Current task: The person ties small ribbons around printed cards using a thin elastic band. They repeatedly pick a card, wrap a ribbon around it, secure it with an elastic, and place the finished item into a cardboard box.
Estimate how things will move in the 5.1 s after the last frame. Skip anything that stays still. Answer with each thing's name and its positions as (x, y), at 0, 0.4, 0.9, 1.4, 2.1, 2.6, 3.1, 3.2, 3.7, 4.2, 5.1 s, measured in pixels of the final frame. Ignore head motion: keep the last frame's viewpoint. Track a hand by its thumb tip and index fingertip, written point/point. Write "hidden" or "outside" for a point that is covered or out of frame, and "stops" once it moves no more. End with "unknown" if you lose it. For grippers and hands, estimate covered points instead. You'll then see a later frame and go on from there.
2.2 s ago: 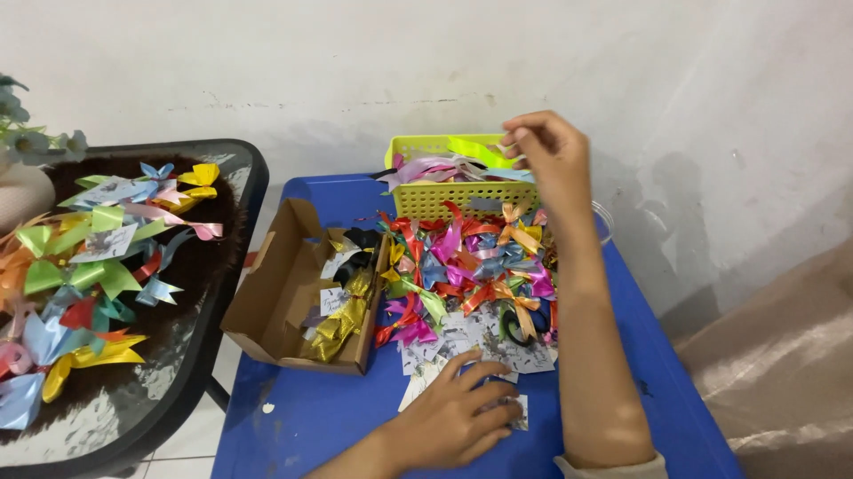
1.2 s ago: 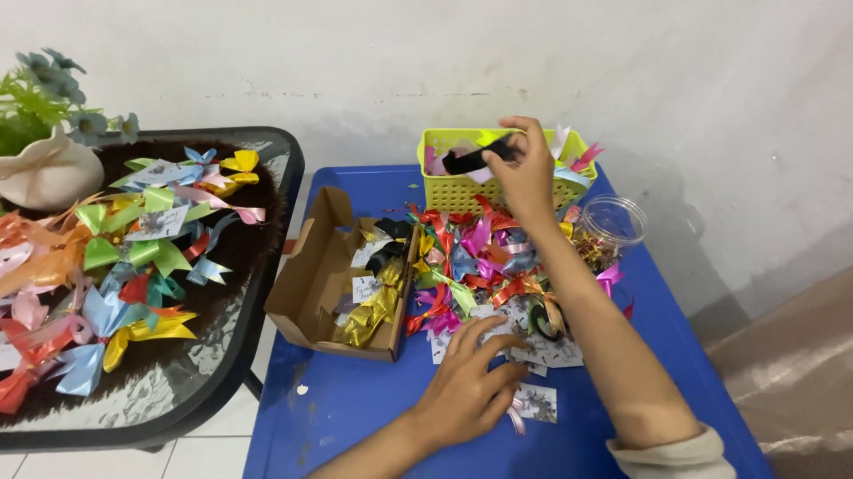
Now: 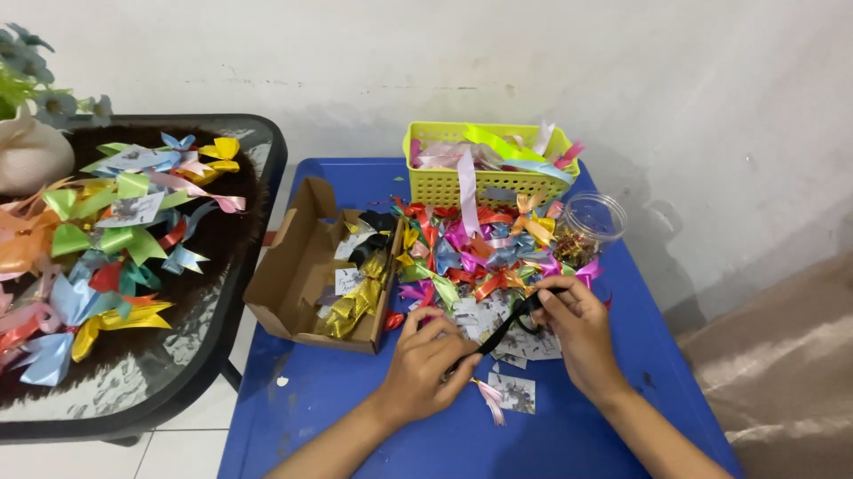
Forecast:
black satin ribbon: (504, 329) (498, 320) (478, 304) (473, 299) (492, 321) (473, 325) (472, 326) (473, 328) (462, 328) (465, 331) (477, 348)
left hand: (481, 353)/(476, 351) (465, 337)/(464, 350) (440, 311)/(448, 301) (441, 331)/(446, 280) (473, 341)/(464, 339) (470, 336)/(460, 326) (473, 335)/(461, 333) (472, 335)/(464, 331) (476, 341)/(467, 336) (471, 339)/(464, 330) (479, 348)/(477, 347)
right hand: (542, 293)/(538, 287) (553, 284)/(551, 277) (521, 316)/(528, 317) (510, 358)/(487, 343) (502, 352)/(495, 347) (491, 342)/(495, 342) (488, 346)/(498, 349) (485, 350)/(498, 354) (488, 346)/(487, 342) (499, 332)/(494, 326) (486, 351)/(489, 355)

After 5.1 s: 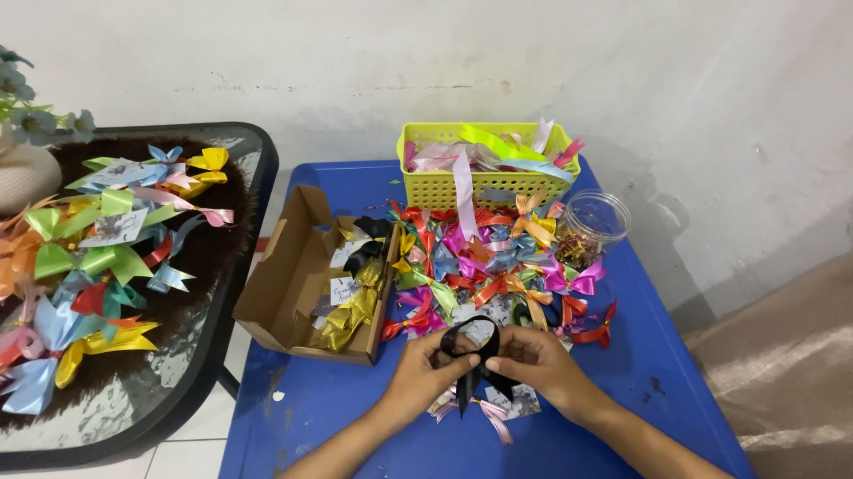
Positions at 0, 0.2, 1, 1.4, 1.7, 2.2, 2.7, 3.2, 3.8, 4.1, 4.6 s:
right hand: (486, 360)/(490, 364) (487, 358)/(496, 363) (487, 362)/(486, 353) (488, 360)/(487, 346) (489, 363)/(483, 343) (503, 341)/(504, 355) (488, 360)/(491, 360) (489, 362)/(487, 356) (490, 361)/(484, 364) (492, 359)/(481, 360) (490, 360)/(482, 355)

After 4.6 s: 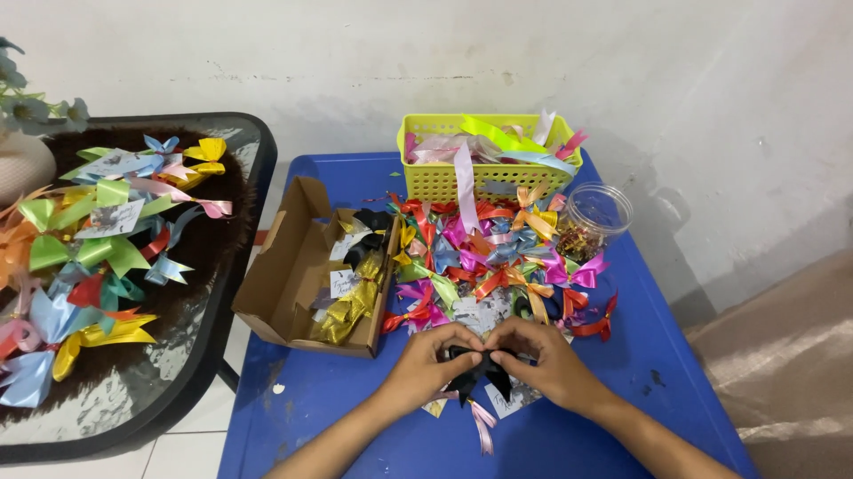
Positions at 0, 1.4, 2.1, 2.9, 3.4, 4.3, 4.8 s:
black satin ribbon: (481, 369) (486, 364) (492, 359) (490, 355) (489, 351) stops
right hand: (491, 354)/(483, 349) (493, 348)/(488, 331) (511, 321)/(494, 322) (594, 209)/(585, 206) (604, 212)/(584, 238) (605, 211)/(593, 228) (596, 210)/(585, 213)

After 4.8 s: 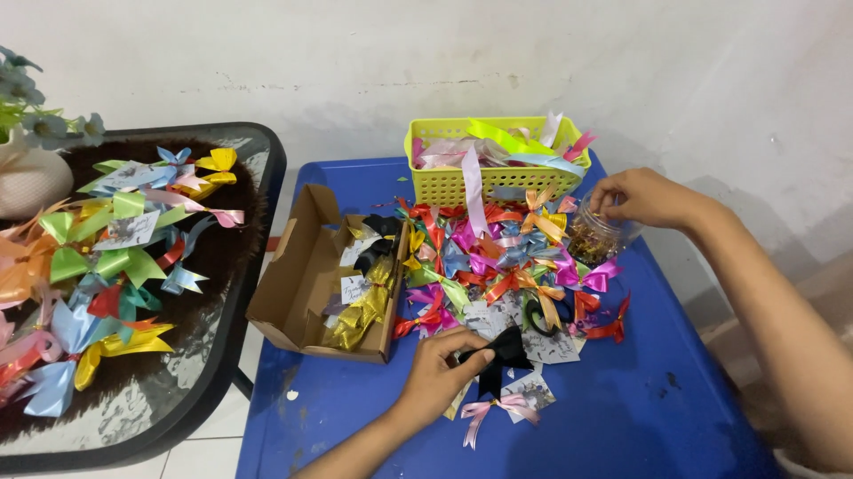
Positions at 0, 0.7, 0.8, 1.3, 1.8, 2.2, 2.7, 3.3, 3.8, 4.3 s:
black satin ribbon: (500, 355) (499, 355) (500, 354) (491, 342) (482, 330) (486, 335) (486, 335) (493, 350) (495, 351) (501, 354)
gold twist tie: hidden (608, 202) (606, 195) (553, 272) (489, 363) (491, 352) stops
left hand: (493, 351)/(493, 356) (493, 350)/(492, 354) (493, 350)/(492, 354) (483, 341)/(485, 341) (467, 332)/(469, 336) (470, 335)/(469, 337) (471, 335)/(472, 337) (490, 350)/(489, 354) stops
right hand: (605, 213)/(594, 216) (623, 199)/(606, 198) (616, 192)/(604, 192) (545, 314)/(535, 314) (495, 377)/(490, 373) (497, 364)/(498, 357) (498, 363)/(494, 342) (497, 359)/(498, 346) (496, 358)/(495, 342) (493, 359)/(494, 350)

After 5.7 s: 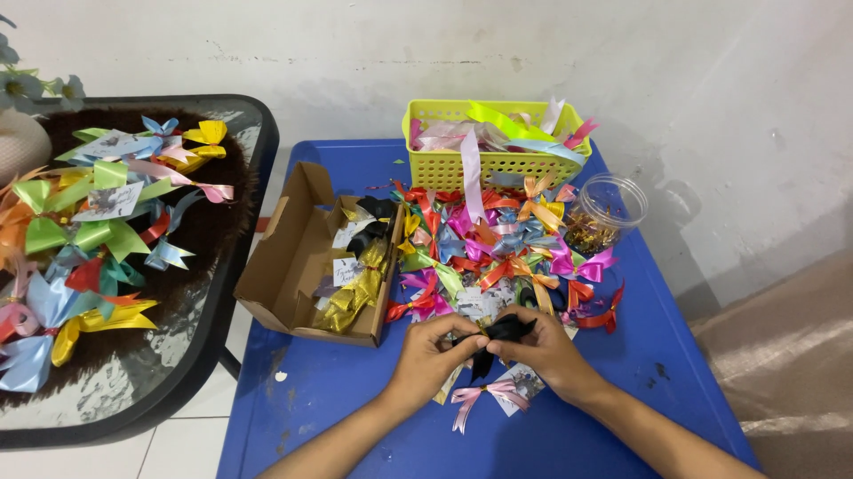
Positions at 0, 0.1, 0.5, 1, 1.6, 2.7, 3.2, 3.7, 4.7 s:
right hand: (486, 345)/(492, 340) (486, 345)/(493, 340) (486, 350)/(488, 337) (485, 347)/(487, 345) (502, 333)/(492, 332) (509, 319)/(496, 326) (491, 356)/(488, 332) (493, 346)/(485, 352) (495, 336)/(493, 333)

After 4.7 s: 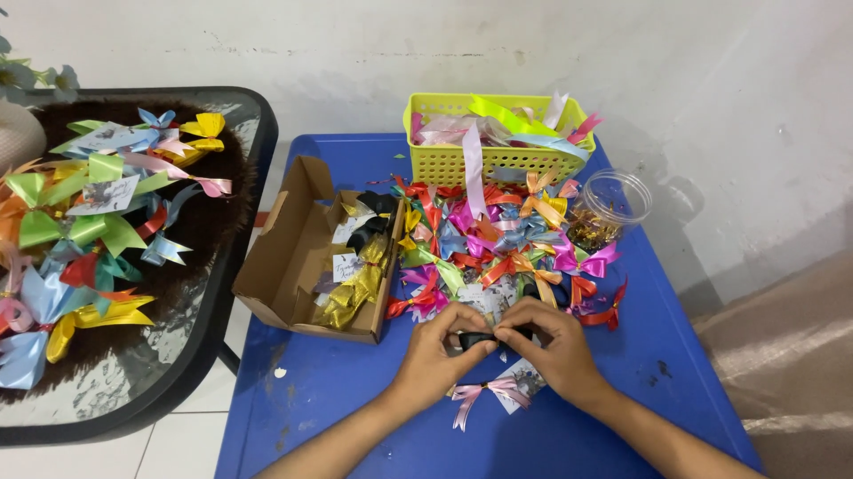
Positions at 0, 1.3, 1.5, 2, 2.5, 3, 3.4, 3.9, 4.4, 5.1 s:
left hand: (496, 344)/(483, 328) (498, 344)/(491, 345) (498, 344)/(486, 347) (496, 342)/(488, 350) (491, 335)/(493, 336) (492, 335)/(494, 324) (496, 342)/(494, 336) stops

